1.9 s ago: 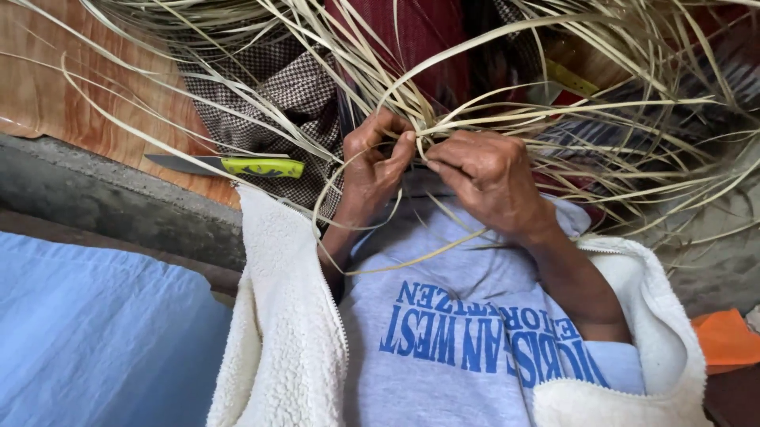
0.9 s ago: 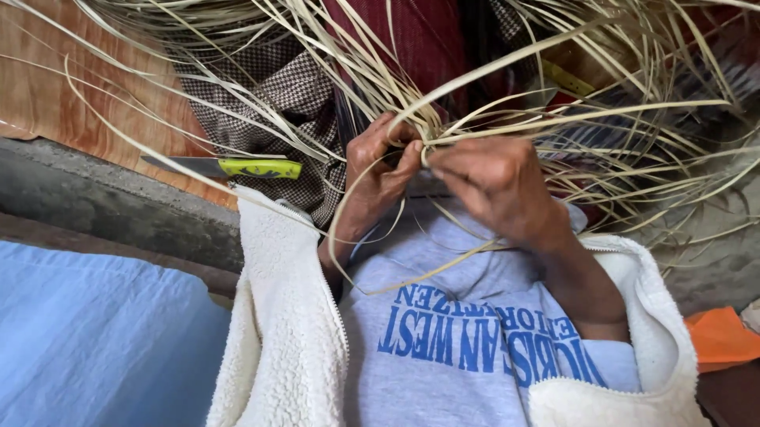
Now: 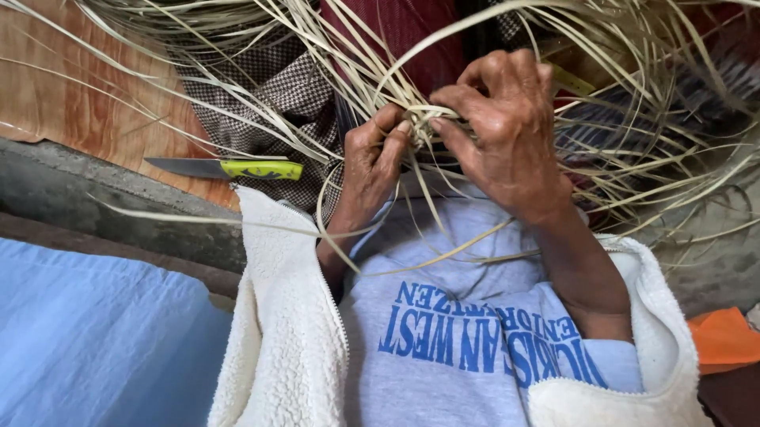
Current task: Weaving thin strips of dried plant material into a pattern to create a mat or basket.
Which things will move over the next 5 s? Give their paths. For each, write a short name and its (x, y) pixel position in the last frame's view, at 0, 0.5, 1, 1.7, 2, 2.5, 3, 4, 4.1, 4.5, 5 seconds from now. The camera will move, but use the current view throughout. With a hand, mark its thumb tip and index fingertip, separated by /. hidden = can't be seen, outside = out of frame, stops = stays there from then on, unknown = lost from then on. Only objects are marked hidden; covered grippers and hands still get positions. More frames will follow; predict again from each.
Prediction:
partly woven bunch of dried strips: (420, 121) (426, 133) (425, 136) (438, 140) (440, 143) (439, 141) (439, 138) (432, 114) stops
left hand: (406, 129)/(410, 142) (424, 146)/(420, 138) (419, 133)/(421, 138) (428, 129)/(429, 135) (429, 136)/(430, 145) (431, 138)/(421, 136) (430, 140)/(418, 137) (427, 114)/(414, 100) (425, 114)/(411, 103) (423, 116)/(410, 104) (429, 105)/(419, 107)
right hand: (431, 116)/(436, 95) (440, 122)/(452, 118) (441, 149)/(448, 138) (438, 175)/(448, 195) (440, 172)/(453, 194) (438, 183)/(444, 194) (466, 179)/(473, 186) (410, 260)/(401, 222) (415, 209)/(409, 184) (440, 129)/(444, 95) (423, 175)/(442, 91)

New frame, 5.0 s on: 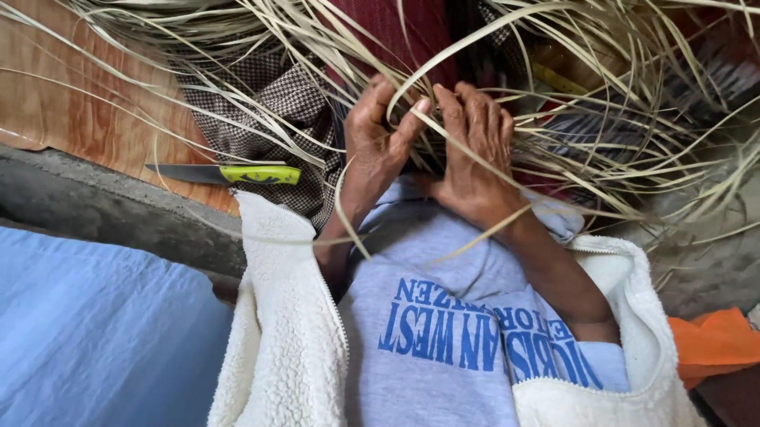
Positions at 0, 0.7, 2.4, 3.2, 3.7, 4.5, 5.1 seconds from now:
partly woven bunch of dried strips: (427, 116) (426, 121) (420, 104) (412, 109) (415, 112) (416, 118) (415, 118)
left hand: (425, 103)/(415, 106) (47, 31)/outside (407, 121)/(410, 111) (412, 119)/(408, 114) (402, 119)/(407, 110) (419, 129)/(415, 125) (400, 133)/(412, 120)
right hand: (421, 174)/(438, 90) (447, 138)/(449, 119) (574, 155)/(575, 145) (410, 112)/(414, 100) (418, 98)/(413, 88) (414, 103)/(417, 102) (415, 102)/(418, 92)

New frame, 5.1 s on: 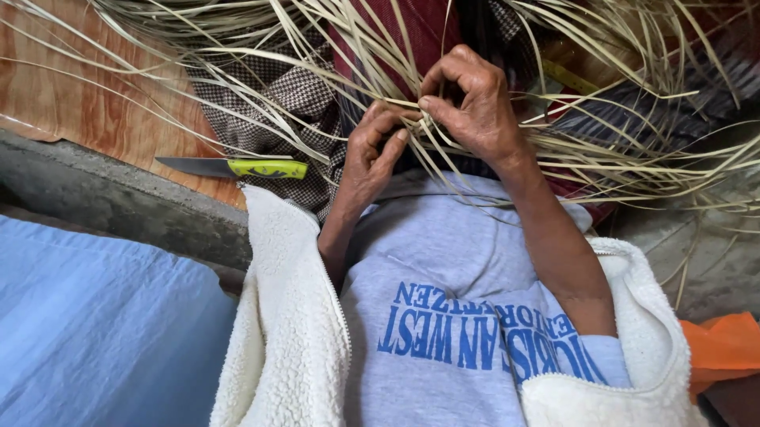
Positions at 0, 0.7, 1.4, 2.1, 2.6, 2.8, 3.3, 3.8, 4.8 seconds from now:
left hand: (408, 133)/(420, 120) (415, 125)/(408, 131) (423, 128)/(419, 132) (423, 134)/(415, 133) (424, 133)/(413, 134) (426, 128)/(416, 131) (429, 125)/(423, 134) (436, 127)/(430, 121) (432, 130)/(428, 129)
right hand: (424, 102)/(427, 92) (444, 137)/(429, 115) (419, 120)/(423, 109) (424, 114)/(429, 105) (438, 115)/(433, 104) (449, 134)/(455, 138) (441, 163)/(437, 154) (446, 108)/(452, 105) (447, 105)/(456, 107)

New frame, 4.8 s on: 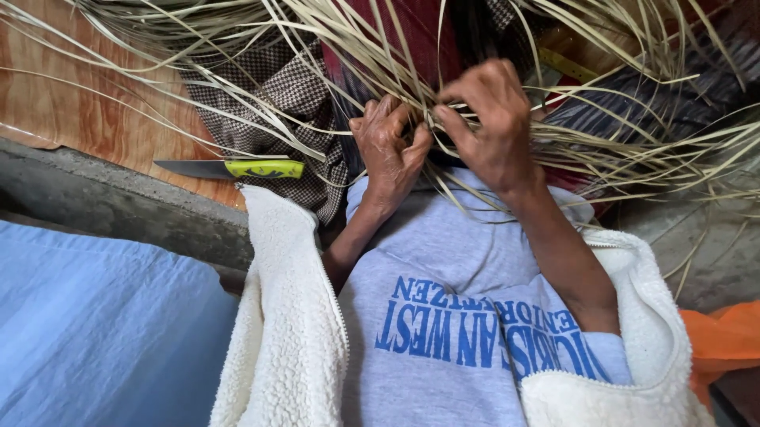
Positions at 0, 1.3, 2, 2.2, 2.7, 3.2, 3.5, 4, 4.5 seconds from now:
left hand: (423, 128)/(419, 127) (434, 120)/(427, 119) (435, 121)/(425, 126) (437, 126)/(420, 135) (414, 137)/(416, 123) (422, 139)/(415, 135) (426, 138)/(415, 139) (425, 139)/(413, 143) (434, 142)/(422, 140)
right hand: (437, 102)/(446, 104) (446, 151)/(443, 139) (446, 169)/(428, 150) (431, 172)/(438, 150) (425, 157)/(450, 87) (428, 125)/(420, 112) (417, 127)/(421, 120) (415, 126)/(413, 117) (416, 111)/(422, 102)

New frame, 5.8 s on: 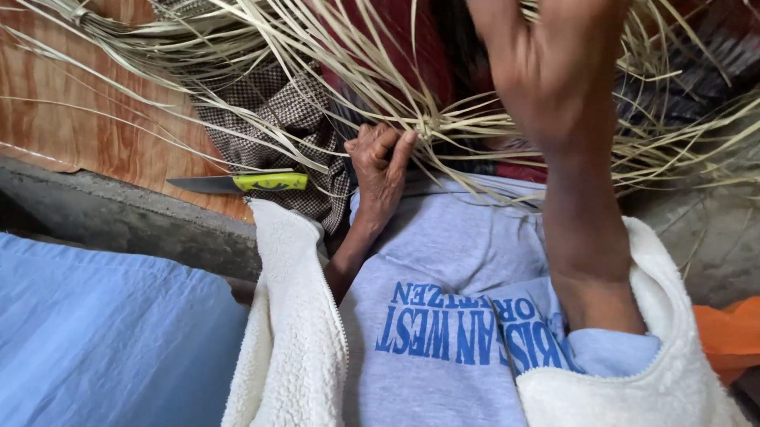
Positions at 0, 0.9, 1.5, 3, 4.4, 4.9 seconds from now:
partly woven bunch of dried strips: (425, 126) (416, 130) (422, 126) (433, 139) (420, 137) (420, 137)
single long dried strip: hidden hidden hidden (713, 78) (687, 176) (582, 172)
left hand: (418, 130)/(409, 154) (408, 138)/(392, 136) (393, 127)/(384, 118) (399, 135)/(392, 135) (514, 207)/(523, 166) (502, 218)/(512, 211)
right hand: outside/(466, 21) (471, 136)/(477, 140) (669, 110)/(678, 113) (708, 83)/(720, 77) (714, 279)/(724, 274) (474, 245)/(491, 182)

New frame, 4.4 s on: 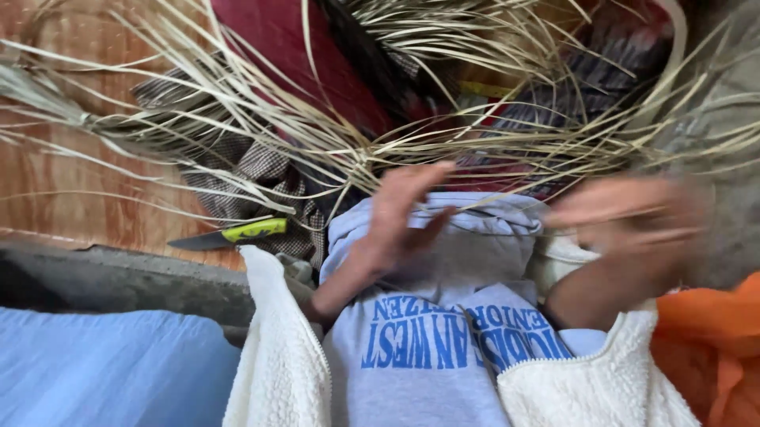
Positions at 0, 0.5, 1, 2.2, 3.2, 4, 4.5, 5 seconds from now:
single long dried strip: (635, 154) (484, 168) (483, 145) (457, 128) (467, 148) (328, 112) (273, 188) (376, 139)
left hand: (450, 209)/(443, 172) (430, 220)/(442, 212) (208, 188)/(192, 182) (354, 176)/(348, 180) (379, 161)/(377, 144) (250, 211)/(242, 219) (276, 240)/(256, 216) (284, 230)/(280, 237)
right hand: (686, 246)/(693, 240) (409, 247)/(410, 190) (516, 144)/(523, 138) (408, 174)/(413, 176) (416, 167)/(418, 173) (583, 21)/(600, 27) (438, 112)/(434, 85) (389, 214)/(396, 207)

